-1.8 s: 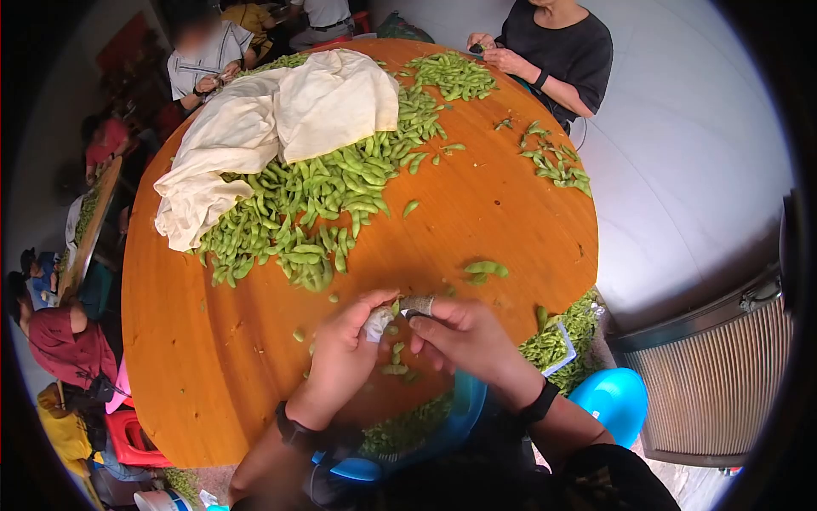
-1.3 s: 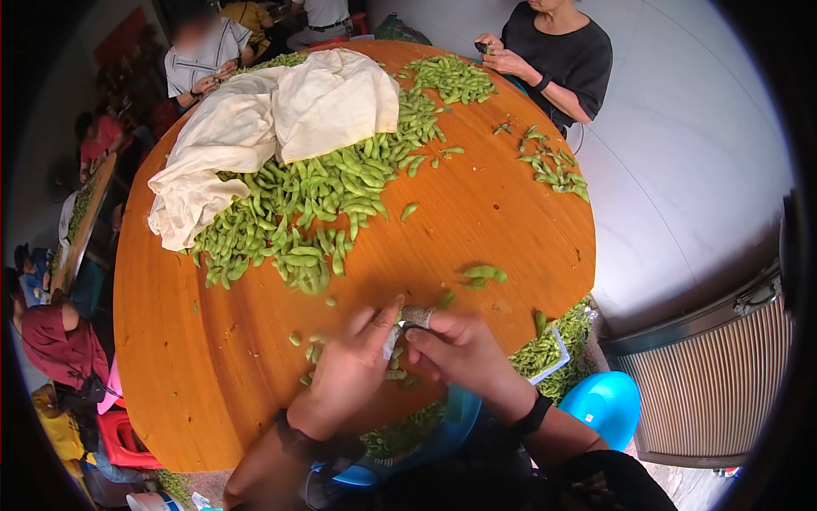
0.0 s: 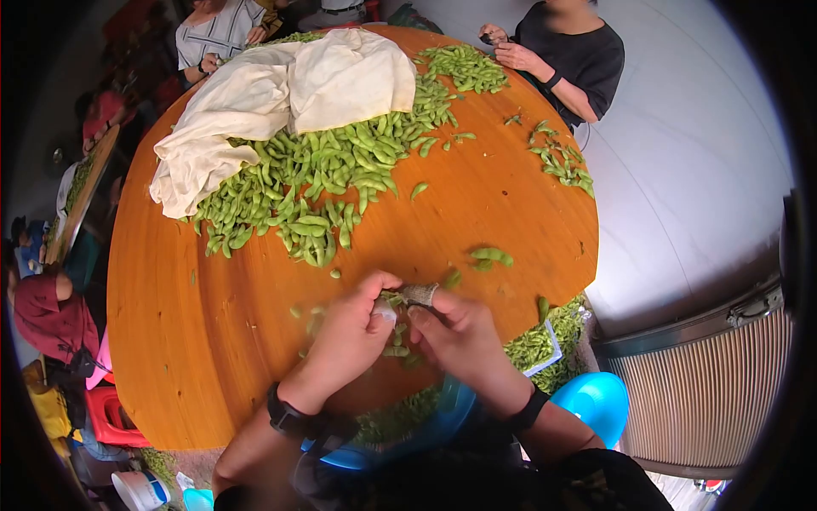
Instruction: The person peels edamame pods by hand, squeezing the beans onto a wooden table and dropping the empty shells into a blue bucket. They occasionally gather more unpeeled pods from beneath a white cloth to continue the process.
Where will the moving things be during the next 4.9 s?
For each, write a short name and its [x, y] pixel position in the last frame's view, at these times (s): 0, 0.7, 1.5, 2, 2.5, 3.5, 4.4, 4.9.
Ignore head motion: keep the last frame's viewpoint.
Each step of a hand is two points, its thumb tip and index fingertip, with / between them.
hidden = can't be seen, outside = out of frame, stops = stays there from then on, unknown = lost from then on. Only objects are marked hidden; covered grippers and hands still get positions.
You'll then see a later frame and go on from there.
small dark-handled shelling blade: [414, 304] [428, 357] [451, 300] [405, 299] [411, 303] [417, 291] [394, 313] [397, 317]
green edamame pod: [396, 299] [469, 258] stops
green edamame pod: hidden hidden hidden [388, 290] [395, 298] [389, 291] [370, 305] [373, 313]
left hand: [381, 311]/[397, 287] [312, 310]/[316, 303] [280, 254]/[286, 231] [369, 313]/[387, 263] [370, 321]/[399, 272] [360, 296]/[378, 278] [374, 320]/[370, 303] [362, 324]/[373, 307]
right hand: [413, 314]/[403, 311] [434, 372]/[442, 362] [460, 315]/[445, 289] [408, 310]/[402, 319] [413, 309]/[401, 313] [417, 296]/[398, 293] [402, 318]/[388, 319] [405, 321]/[390, 320]

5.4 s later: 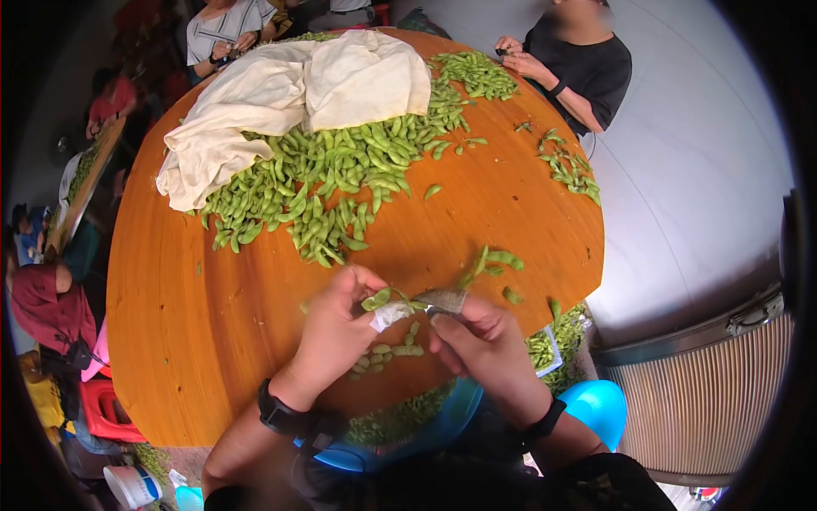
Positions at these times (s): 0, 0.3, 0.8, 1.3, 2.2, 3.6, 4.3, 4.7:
small dark-handled shelling blade: [434, 312] [438, 321] [462, 335] [487, 295] [439, 321] [427, 320] [463, 288] [520, 283]
green edamame pod: [388, 299] [409, 310] [420, 332] [450, 316] hidden hidden hidden hidden
green edamame pod: hidden hidden hidden hidden [421, 316] [409, 313] [442, 285] hidden
left hand: [395, 304]/[381, 284] [403, 323]/[408, 293] [406, 341]/[413, 325] [323, 277]/[342, 245] [406, 326]/[426, 303] [393, 320]/[402, 303] [392, 327]/[403, 306] [343, 252]/[350, 241]
right hand: [439, 319]/[424, 315] [442, 327]/[424, 322] [467, 337]/[447, 333] [491, 305]/[479, 300] [442, 326]/[434, 341] [427, 327]/[417, 326] [468, 297]/[454, 287] [524, 290]/[511, 285]

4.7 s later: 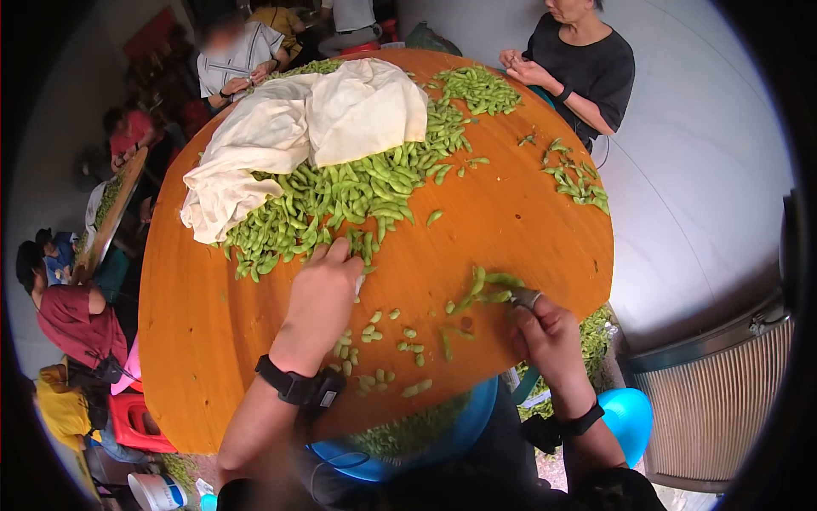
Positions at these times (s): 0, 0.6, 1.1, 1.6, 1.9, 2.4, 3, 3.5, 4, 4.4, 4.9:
small dark-handled shelling blade: [517, 304] [442, 328] [442, 331] [441, 335] [434, 345] [503, 311] [457, 322] [421, 336] [414, 347] [410, 343] [424, 340]
green edamame pod: hidden [430, 316] [430, 324] [424, 328] [420, 334] hidden hidden hidden hidden hidden hidden
green edamame pod: hidden hidden hidden hidden hidden hidden [368, 300] [407, 330] [398, 348] stops
left hand: [348, 281]/[354, 271] [418, 330]/[429, 306] [423, 340]/[431, 324] [419, 349]/[424, 322] [418, 344]/[428, 324] [382, 353]/[386, 334] [357, 316]/[373, 294] [395, 346]/[414, 313] [392, 349]/[411, 336] [398, 353]/[394, 320] [379, 351]/[398, 328]
right hand: [521, 312]/[509, 306] [445, 337]/[431, 340] [445, 339]/[430, 334] [441, 347]/[431, 344] [438, 353]/[427, 339] [506, 319]/[507, 324] [465, 335]/[450, 328] [426, 343]/[419, 357] [420, 347]/[408, 351] [412, 347]/[405, 358] [427, 352]/[415, 341]

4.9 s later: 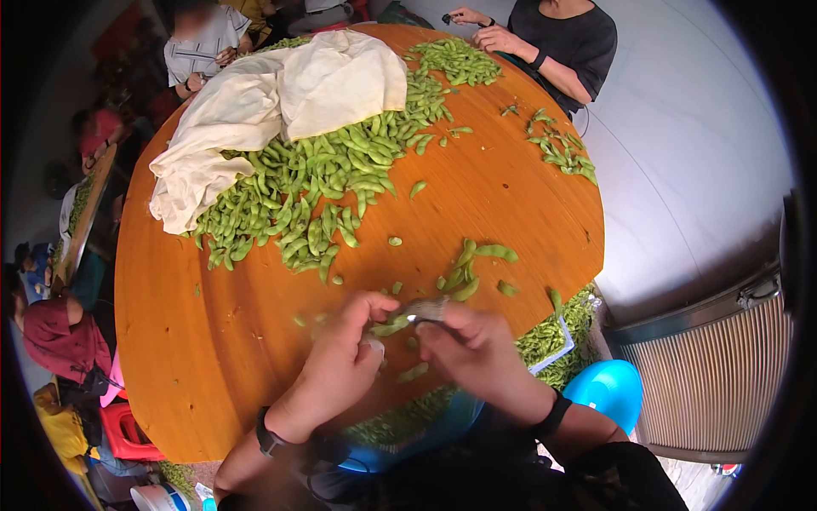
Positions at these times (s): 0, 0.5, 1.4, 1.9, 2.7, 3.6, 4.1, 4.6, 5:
small dark-handled shelling blade: [419, 321] [482, 299] [428, 319] [419, 316] [409, 308] [401, 298] [415, 314] [417, 300] [416, 305]
green edamame pod: [389, 326] [463, 293] hidden hidden hidden hidden hidden hidden hidden
green edamame pod: hidden hidden [412, 312] [404, 313] [390, 313] [374, 308] [398, 322] [396, 305] [397, 318]
left hand: [370, 335]/[389, 309] [320, 275]/[319, 258] [401, 333]/[414, 294] [396, 339]/[407, 301] [365, 312]/[378, 303] [355, 307]/[373, 282] [391, 332]/[391, 307] [375, 322]/[383, 309] [381, 327]/[392, 329]
right hand: [423, 334]/[409, 323] [488, 307]/[477, 286] [434, 328]/[431, 346] [429, 315]/[412, 323] [413, 316]/[397, 320] [397, 313]/[408, 308] [413, 326]/[424, 330] [409, 314]/[420, 325] [412, 323]/[415, 330]

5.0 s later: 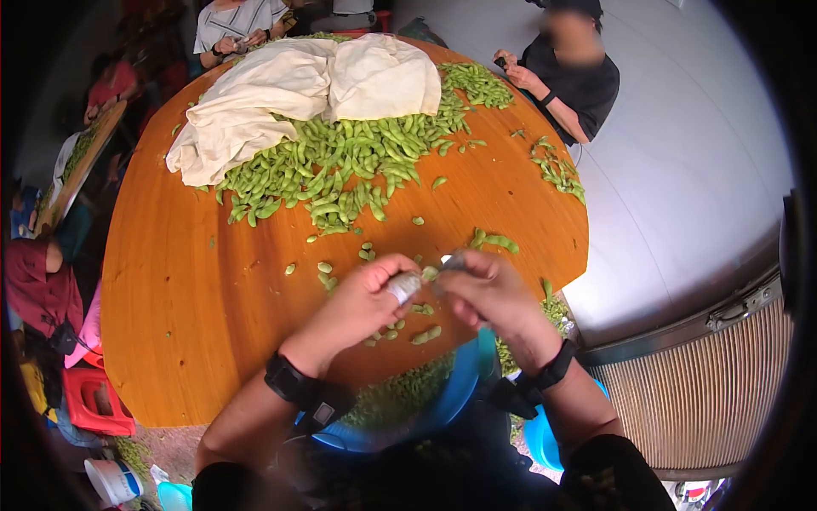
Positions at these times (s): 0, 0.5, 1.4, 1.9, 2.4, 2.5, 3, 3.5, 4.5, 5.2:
small dark-handled shelling blade: [449, 262] [437, 280] [525, 277] [522, 298] [475, 286] [449, 276] [434, 278] [432, 280] [424, 280] [426, 275]
green edamame pod: hidden hidden hidden hidden hidden hidden [421, 273] [419, 279] [405, 272] [407, 270]
left hand: [413, 282]/[422, 285] [371, 282]/[385, 279] [324, 277]/[329, 252] [338, 243]/[341, 227] [350, 244]/[362, 231] [382, 279]/[405, 246] [396, 286]/[422, 256] [395, 290]/[424, 264] [392, 276]/[401, 266] [394, 282]/[402, 269]
right hand: [445, 277]/[446, 284] [441, 289]/[441, 278] [523, 282]/[531, 276] [519, 312]/[523, 304] [479, 300]/[465, 279] [452, 291]/[438, 276] [437, 285]/[434, 302] [431, 285]/[429, 299] [424, 287]/[417, 285] [425, 285]/[418, 279]

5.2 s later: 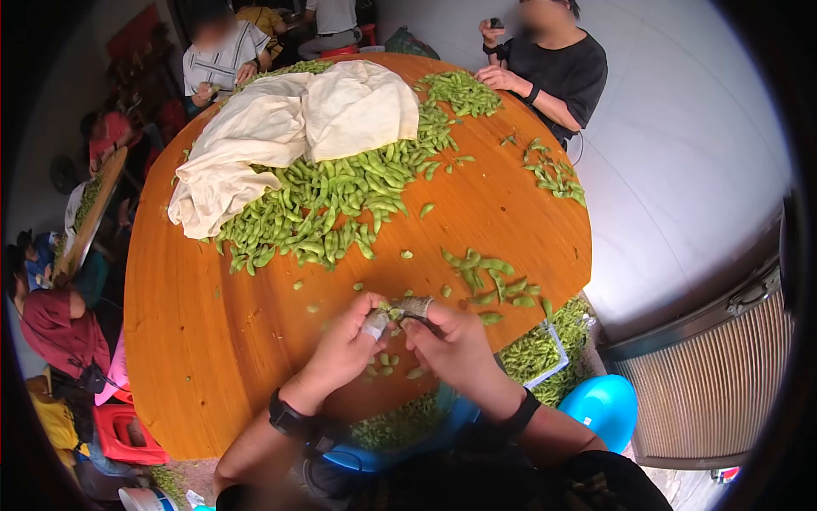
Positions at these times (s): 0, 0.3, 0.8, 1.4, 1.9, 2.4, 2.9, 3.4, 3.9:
small dark-handled shelling blade: [408, 317] [455, 305] [456, 291] [417, 315] [416, 318] [421, 314] [449, 303] stops
green edamame pod: [392, 312] [440, 303] hidden hidden hidden hidden hidden hidden hidden
green edamame pod: hidden hidden [381, 266] [407, 313] [406, 316] [408, 311] [437, 301] hidden hidden
left hand: [382, 323]/[389, 308] [363, 316]/[377, 308] [368, 276]/[379, 261] [391, 329]/[411, 284] [390, 326]/[410, 289] [401, 317]/[409, 293] [374, 329]/[396, 311] [326, 270]/[318, 265] [302, 270]/[308, 270]
right hand: [408, 327]/[401, 321] [455, 313]/[446, 299] [460, 304]/[451, 283] [418, 327]/[415, 337] [416, 326]/[409, 328] [417, 325]/[408, 325] [449, 312]/[442, 296] [449, 316]/[439, 300] [452, 316]/[441, 306]

